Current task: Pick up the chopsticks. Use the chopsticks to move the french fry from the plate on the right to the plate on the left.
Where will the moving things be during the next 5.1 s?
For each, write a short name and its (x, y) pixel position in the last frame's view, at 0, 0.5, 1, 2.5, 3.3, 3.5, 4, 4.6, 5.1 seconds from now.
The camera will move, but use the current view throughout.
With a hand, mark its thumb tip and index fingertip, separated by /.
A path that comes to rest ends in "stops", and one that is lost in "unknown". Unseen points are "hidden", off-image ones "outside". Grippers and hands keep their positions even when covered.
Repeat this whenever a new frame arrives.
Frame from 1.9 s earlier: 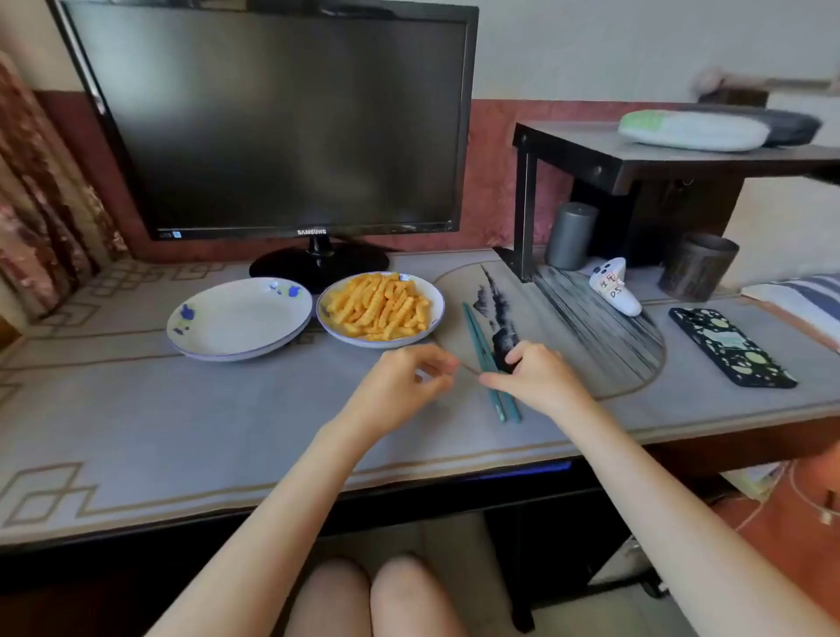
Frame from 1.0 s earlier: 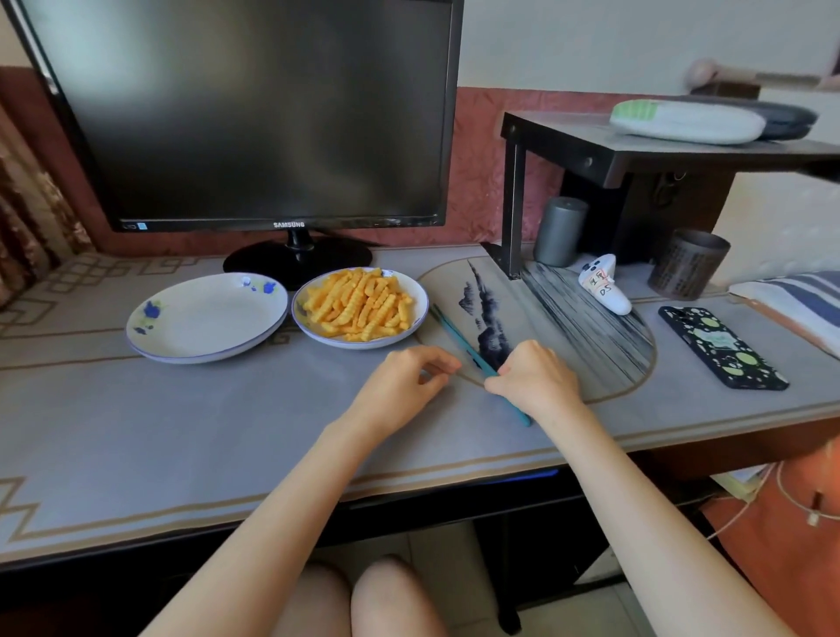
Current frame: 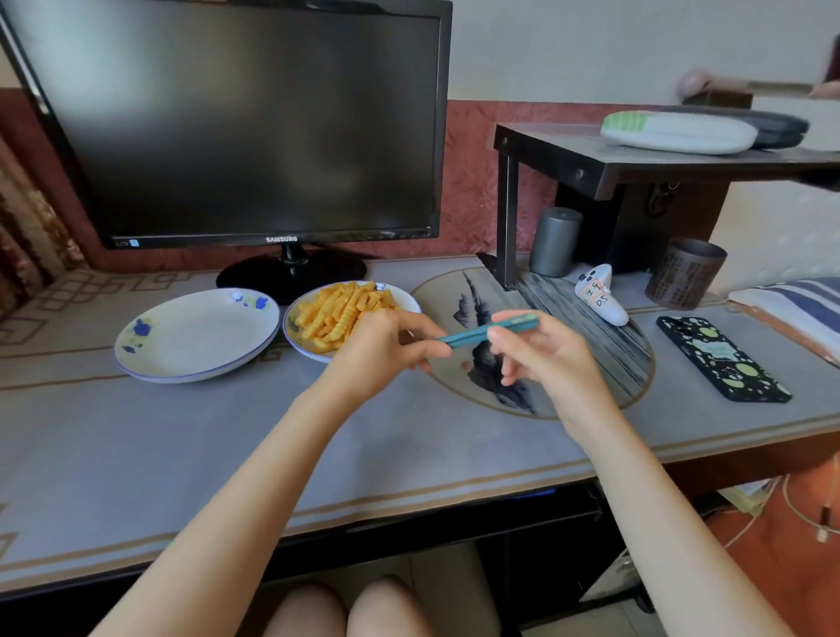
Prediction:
pair of teal chopsticks: (453, 340) (401, 352) (386, 351) (442, 289) (230, 294) (226, 293) (312, 264) (397, 276) (385, 271)
left hand: (449, 350)/(450, 349) (397, 355)/(406, 355) (384, 357)/(387, 355) (115, 352)/(116, 334) (110, 358)/(118, 335) stops
right hand: (489, 332)/(489, 321) (441, 294)/(423, 316) (409, 280)/(399, 340) (472, 260)/(443, 285) (250, 255)/(218, 294) (245, 259)/(216, 293) (334, 234)/(303, 265) (416, 242)/(387, 273) (407, 237)/(379, 271)

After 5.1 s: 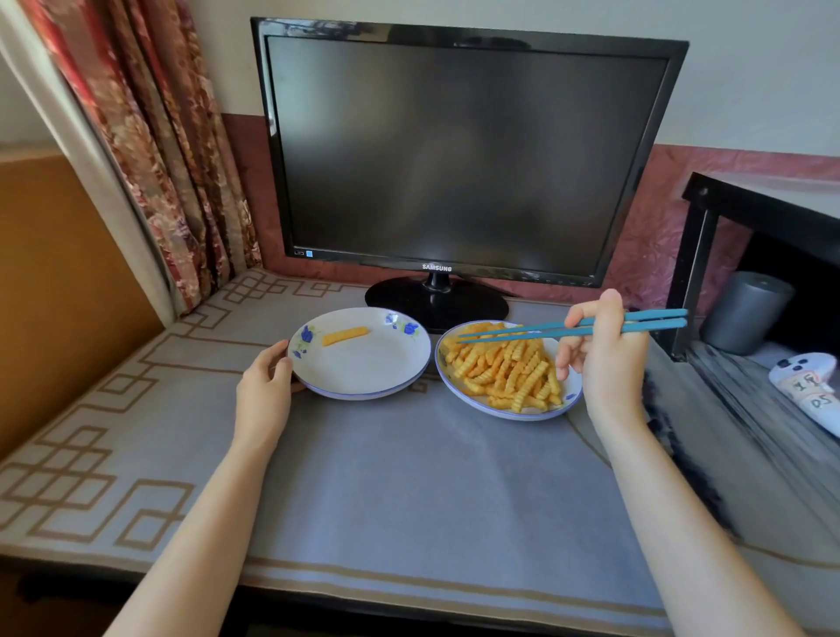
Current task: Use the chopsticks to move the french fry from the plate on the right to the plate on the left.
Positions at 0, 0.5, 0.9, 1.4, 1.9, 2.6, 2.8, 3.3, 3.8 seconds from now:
pair of teal chopsticks: (574, 328) (490, 316) (398, 328) (513, 310) (628, 337) (620, 345) (603, 344) (581, 334) (440, 329)
crinkle-cut french fry: hidden (380, 321) (319, 351) stops
crinkle-cut french fry: hidden hidden hidden hidden hidden hidden hidden (448, 325) (341, 344)
right hand: (608, 295)/(569, 328) (526, 289)/(489, 317) (424, 292)/(393, 328) (540, 280)/(505, 307) (666, 308)/(626, 332) (657, 312)/(616, 341) (636, 308)/(596, 341) (622, 307)/(581, 332) (472, 298)/(442, 331)

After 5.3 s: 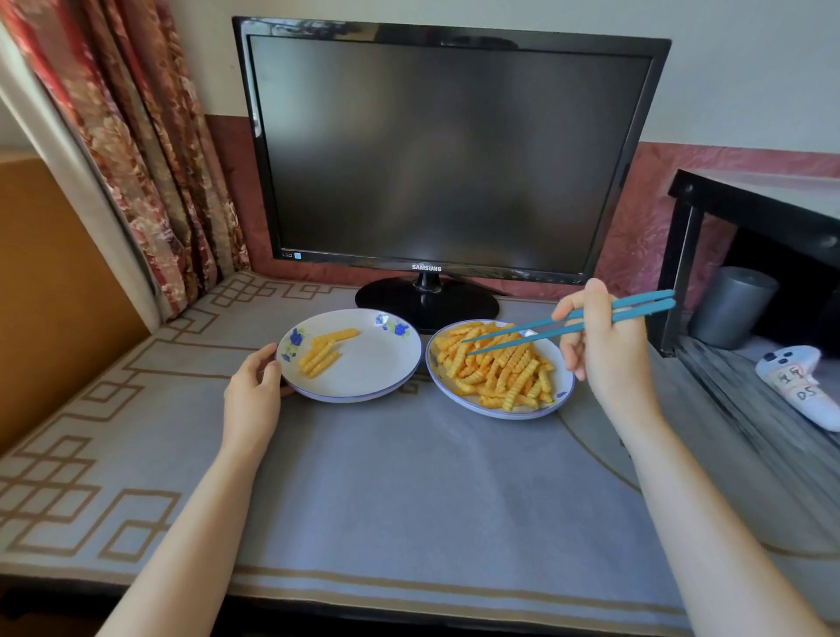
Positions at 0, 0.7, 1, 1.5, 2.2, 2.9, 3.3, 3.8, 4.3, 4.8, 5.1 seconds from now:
pair of teal chopsticks: (570, 323) (554, 312) (580, 320) (450, 324) (540, 325) (564, 331) (562, 330) (556, 321) (406, 344) (554, 324) (568, 332)
crinkle-cut french fry: hidden hidden (454, 346) (340, 345) stops
crinkle-cut french fry: hidden hidden hidden hidden hidden hidden hidden (435, 317) (325, 365) (336, 367) (336, 367)
right hand: (594, 281)/(557, 320) (570, 265)/(542, 313) (612, 282)/(576, 319) (484, 294)/(448, 326) (572, 292)/(533, 323) (587, 296)/(552, 331) (595, 294)/(555, 330) (590, 294)/(549, 320) (428, 307)/(400, 345) (585, 292)/(546, 324) (596, 301)/(560, 332)

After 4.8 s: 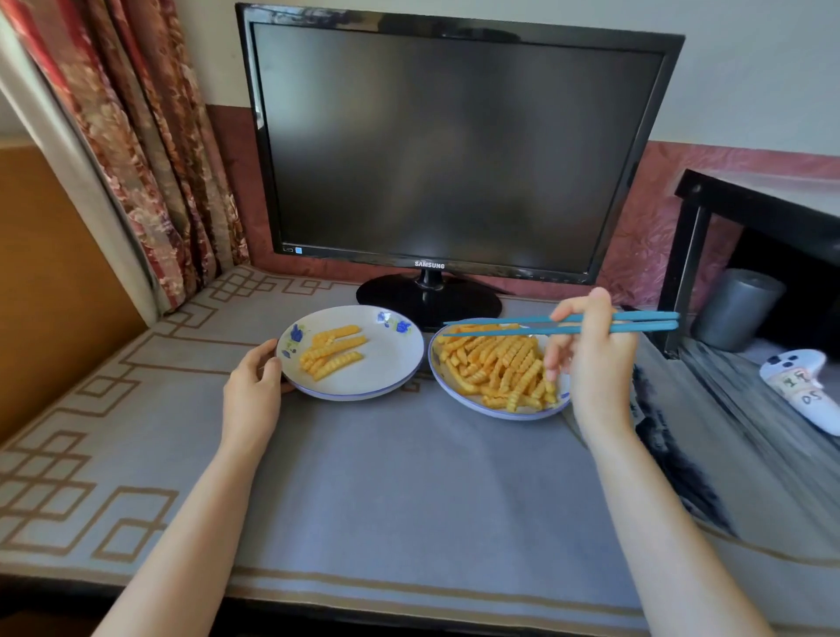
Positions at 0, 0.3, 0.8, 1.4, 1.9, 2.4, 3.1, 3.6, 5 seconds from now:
pair of teal chopsticks: (562, 324) (575, 333) (562, 321) (559, 327) (492, 332) (431, 323) (567, 322) (552, 329) (552, 321)
crinkle-cut french fry: hidden hidden hidden (447, 351) (385, 348) (372, 327) stops
right hand: (594, 292)/(554, 324) (604, 301)/(568, 332) (588, 284)/(552, 319) (588, 288)/(551, 327) (522, 294)/(489, 334) (446, 294)/(422, 322) (599, 295)/(561, 322) (577, 291)/(540, 328) (585, 291)/(547, 319)

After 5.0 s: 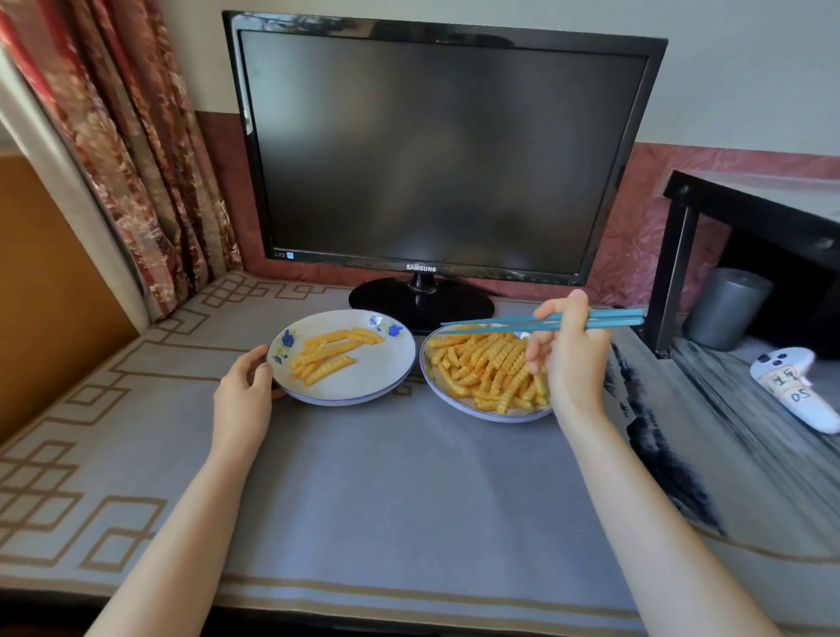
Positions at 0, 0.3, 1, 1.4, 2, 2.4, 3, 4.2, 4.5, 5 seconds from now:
pair of teal chopsticks: (541, 323) (543, 330) (531, 319) (413, 334) (527, 327) (592, 356) (593, 366) (402, 329) (422, 334) (574, 345)
crinkle-cut french fry: hidden hidden (421, 315) (322, 352) (328, 359) (328, 359) (328, 359) hidden hidden hidden
right hand: (573, 293)/(535, 321) (571, 299)/(532, 329) (570, 291)/(529, 317) (439, 300)/(409, 333) (559, 296)/(527, 328) (621, 315)/(586, 355) (624, 326)/(589, 367) (421, 296)/(396, 328) (443, 304)/(416, 334) (606, 314)/(569, 344)

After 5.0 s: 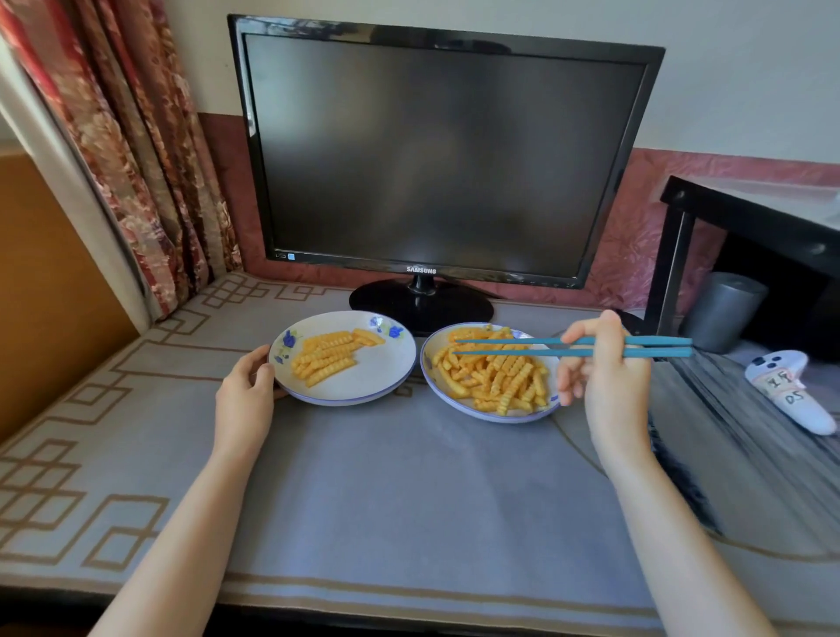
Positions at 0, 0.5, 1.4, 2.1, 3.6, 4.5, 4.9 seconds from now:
pair of teal chopsticks: (574, 347) (605, 352) (580, 356) (427, 326) (585, 335) (437, 325) (450, 334)
crinkle-cut french fry: hidden hidden (460, 349) (338, 338) hidden hidden hidden
crinkle-cut french fry: hidden hidden hidden hidden (468, 351) (340, 347) (348, 361)
right hand: (605, 316)/(569, 346) (637, 316)/(599, 349) (618, 323)/(577, 357) (450, 293)/(421, 328) (616, 301)/(579, 335) (461, 291)/(433, 327) (474, 301)/(444, 333)

